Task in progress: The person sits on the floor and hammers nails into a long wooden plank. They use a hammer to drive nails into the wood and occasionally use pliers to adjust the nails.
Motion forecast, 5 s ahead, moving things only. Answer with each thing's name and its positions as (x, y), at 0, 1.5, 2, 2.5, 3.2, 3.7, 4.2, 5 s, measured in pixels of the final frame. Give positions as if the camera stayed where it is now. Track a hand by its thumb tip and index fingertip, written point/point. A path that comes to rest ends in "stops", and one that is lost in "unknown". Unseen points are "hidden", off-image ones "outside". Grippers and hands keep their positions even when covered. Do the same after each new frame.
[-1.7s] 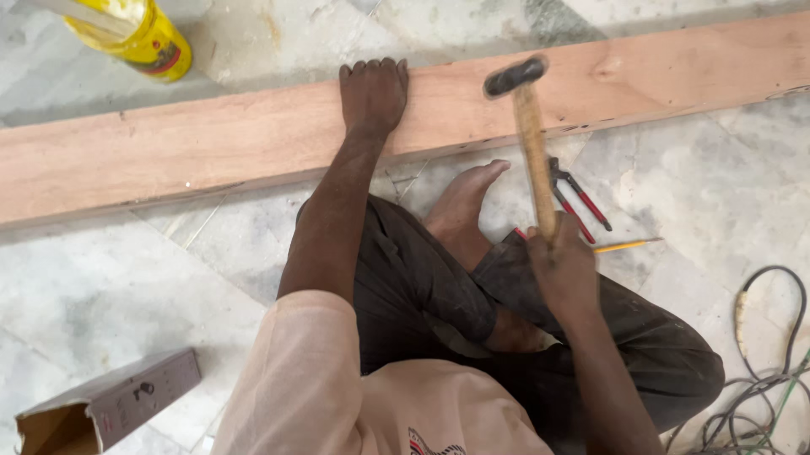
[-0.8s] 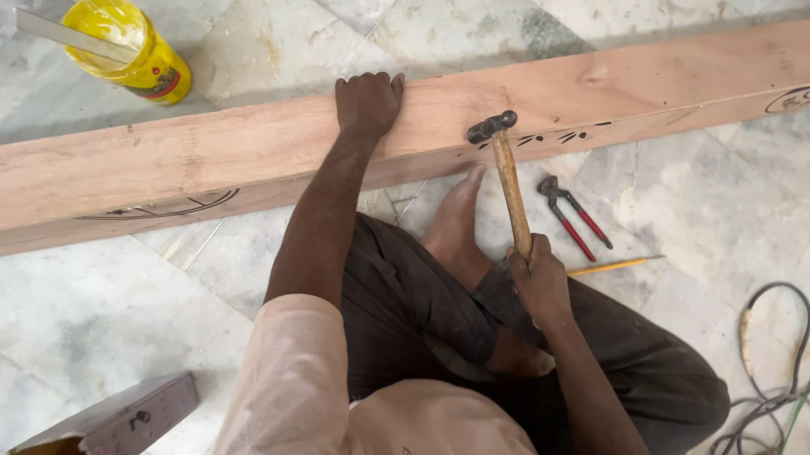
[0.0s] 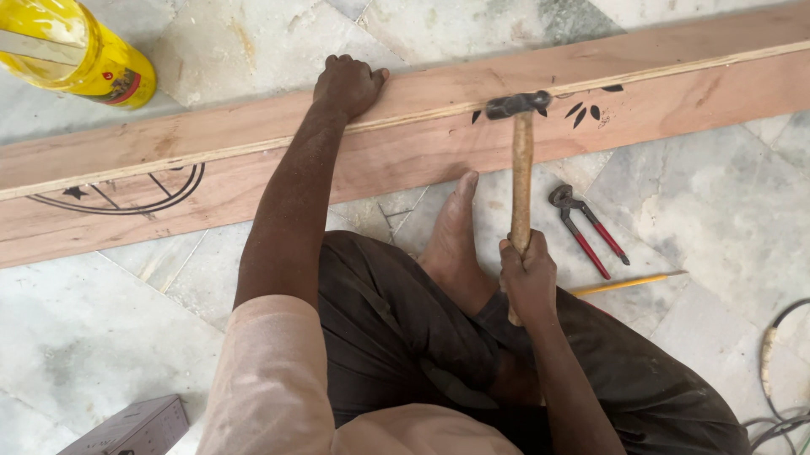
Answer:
long wooden plank: (411, 131) (402, 134) (408, 126) (387, 139) (374, 163) (377, 163) (382, 160) (386, 159)
wooden-handled hammer: (521, 177) (568, 164) (568, 164) (548, 168) (459, 177) (450, 180) (452, 171) (458, 166)
left hand: (385, 71)/(365, 87) (393, 183)/(396, 177) (392, 175)/(399, 168) (399, 159)/(401, 154) (395, 184)/(395, 168) stops
right hand: (503, 244)/(508, 243) (521, 186)/(528, 179) (529, 167)/(527, 160) (524, 243)/(540, 216) (478, 250)/(487, 205) (478, 251)/(479, 198) (477, 252)/(482, 201) (490, 245)/(496, 191)

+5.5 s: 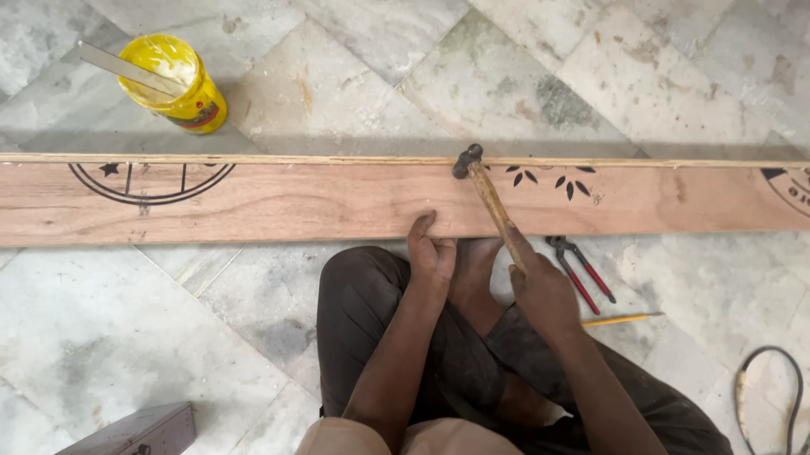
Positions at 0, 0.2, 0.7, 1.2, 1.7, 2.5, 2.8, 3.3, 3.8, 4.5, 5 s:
long wooden plank: (424, 196) (424, 195) (420, 166) (472, 156) (418, 140) (431, 184) (433, 190) (427, 195) (412, 184) (407, 157) (434, 156)
wooden-handled hammer: (495, 209) (505, 191) (603, 319) (596, 314) (599, 307) (565, 237) stops
left hand: (431, 214)/(433, 207) (432, 214)/(433, 205) (424, 178)/(424, 167) (446, 110)/(445, 114) (452, 88)/(452, 96) (412, 193)/(425, 182) (415, 195)/(429, 182) (424, 199)/(435, 190) (413, 197)/(427, 183) (403, 197)/(411, 192) (451, 107)/(431, 117)
right hand: (511, 271)/(514, 225) (514, 268)/(524, 220) (595, 362)/(595, 348) (597, 326)/(582, 326) (601, 320)/(587, 316) (516, 135)/(516, 130) (469, 128)/(481, 153) (452, 157)/(468, 168) (449, 128)/(465, 138) (440, 99)/(463, 119) (459, 108)/(469, 111)

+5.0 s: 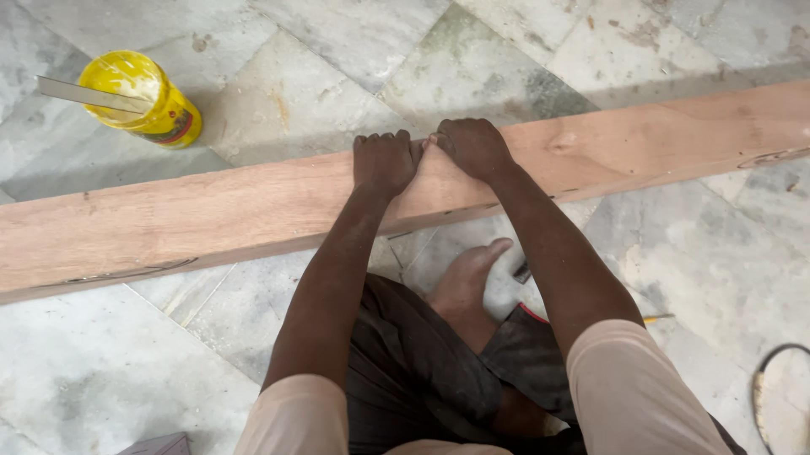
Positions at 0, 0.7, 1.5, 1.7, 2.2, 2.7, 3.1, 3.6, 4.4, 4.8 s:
long wooden plank: (411, 190) (427, 186) (425, 189) (410, 202) (398, 214) (394, 214) (383, 216) (379, 224) stops
red-handled pliers: (576, 267) (571, 257) (582, 260) (574, 258) (649, 264) (533, 256) (511, 233) (510, 239) (530, 248) (498, 244)
left hand: (423, 139)/(404, 149) (422, 141)/(397, 152) (420, 155)/(394, 161) (386, 174)/(361, 179) (358, 190)/(348, 188) (371, 176)/(355, 191) (379, 176)/(366, 187) (385, 183)/(370, 195) (374, 196)/(356, 206) (372, 189)/(355, 204)
right hand: (433, 138)/(445, 138) (583, 296)/(590, 282) (563, 240)/(571, 234) (565, 275)/(587, 259) (644, 285)/(644, 262) (569, 297)/(552, 273) (530, 257)/(523, 255) (511, 260)/(534, 224) (551, 257)/(551, 229) (524, 249)/(538, 234)

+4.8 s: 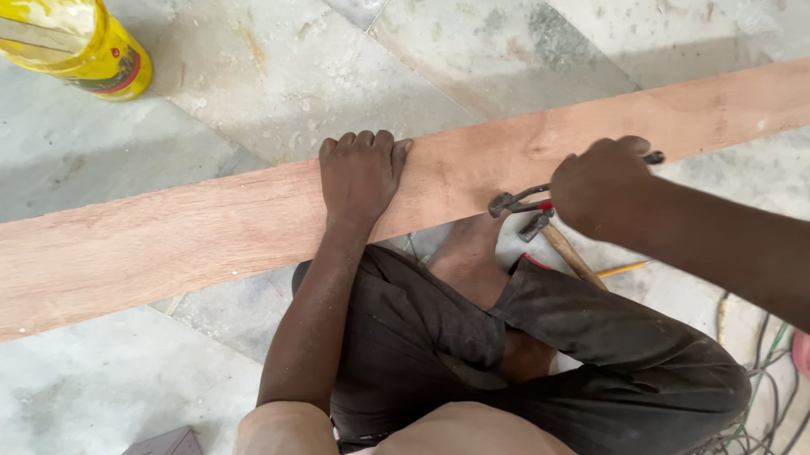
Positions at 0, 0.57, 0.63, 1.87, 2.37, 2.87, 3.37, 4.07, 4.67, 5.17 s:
long wooden plank: (411, 183) (418, 180) (421, 179) (421, 181) (401, 170) (400, 169) (398, 168) (403, 155) (424, 166) (428, 159)
red-handled pliers: (538, 198) (567, 189) (564, 190) (542, 84) (658, 62) (593, 214) (591, 225) stops
small metal nail: hidden hidden hidden hidden hidden hidden hidden (554, 149) (510, 100) (487, 95)
left hand: (406, 141)/(382, 157) (411, 139)/(387, 153) (411, 138)/(387, 153) (403, 136)/(381, 152) (388, 122)/(368, 140) (386, 116)/(364, 136) (392, 109)/(367, 134) (375, 104)/(351, 130) (358, 126)/(332, 151) (451, 201)/(460, 147)
right hand: (575, 205)/(588, 189) (613, 201)/(602, 176) (604, 204)/(592, 173) (556, 124)/(568, 119) (644, 113)/(667, 132) (584, 238)/(597, 229) (411, 250)/(392, 230) (548, 163)/(554, 143) (510, 105)/(513, 97) (490, 99)/(497, 93)

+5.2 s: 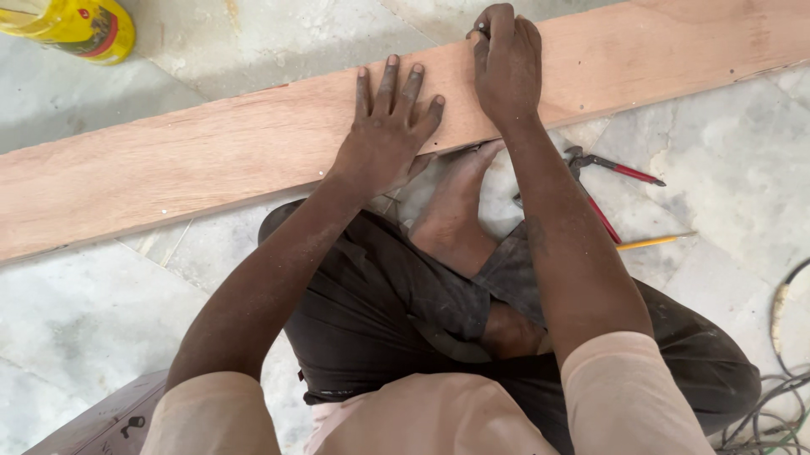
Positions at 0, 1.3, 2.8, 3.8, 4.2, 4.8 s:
long wooden plank: (405, 111) (394, 122) (403, 125) (401, 127) (382, 129) (387, 129)
wooden-handled hammer: (520, 200) (520, 200) (639, 261) (549, 219) (530, 224) (580, 207)
small metal nail: (473, 32) (462, 146) stops
left hand: (432, 159)/(440, 96) (455, 149)/(453, 148) (458, 146)/(460, 143) (465, 155)/(463, 151) stops
right hand: (479, 37)/(485, 28) (468, 147)/(474, 134) (626, 294)/(620, 291) (548, 302)/(567, 279) (540, 302)/(560, 279) (568, 304)/(597, 278)

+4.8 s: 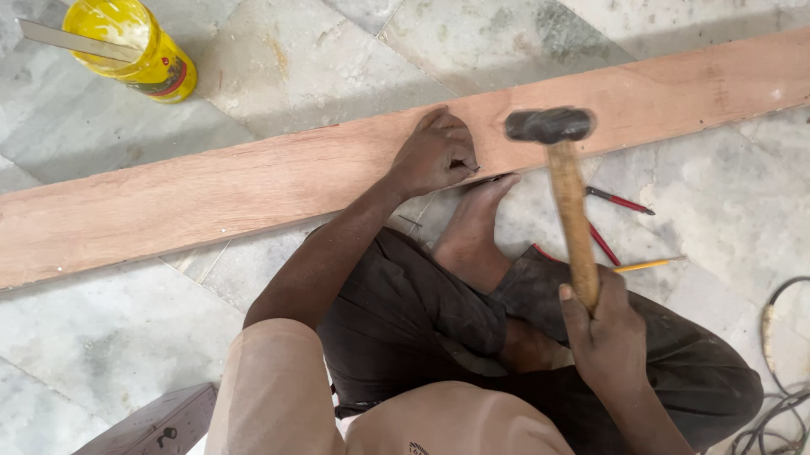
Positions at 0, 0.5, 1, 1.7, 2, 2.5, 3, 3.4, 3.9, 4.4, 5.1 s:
long wooden plank: (405, 154) (404, 154) (402, 146) (401, 148) (405, 145) (404, 142) stops
wooden-handled hammer: (572, 209) (587, 110) (515, 78) (521, 206) (528, 200) (568, 177) (532, 204) (590, 189) (773, 292) (790, 293) (575, 210)
left hand: (469, 174)/(465, 172) (470, 176)/(466, 173) (398, 116)/(366, 119) (397, 118)/(372, 120) (396, 115)/(372, 118) (397, 110)/(374, 111) (397, 109)/(374, 112) (397, 108)/(374, 110) stops
right hand: (569, 294)/(592, 273) (567, 185)/(586, 178) (517, 147)/(541, 114) (529, 278)/(540, 268) (531, 285)/(547, 269) (565, 285)/(591, 263) (533, 277)/(548, 279) (544, 267)/(565, 253) (597, 285)/(622, 260) (625, 300)/(646, 266) (513, 274)/(529, 255)

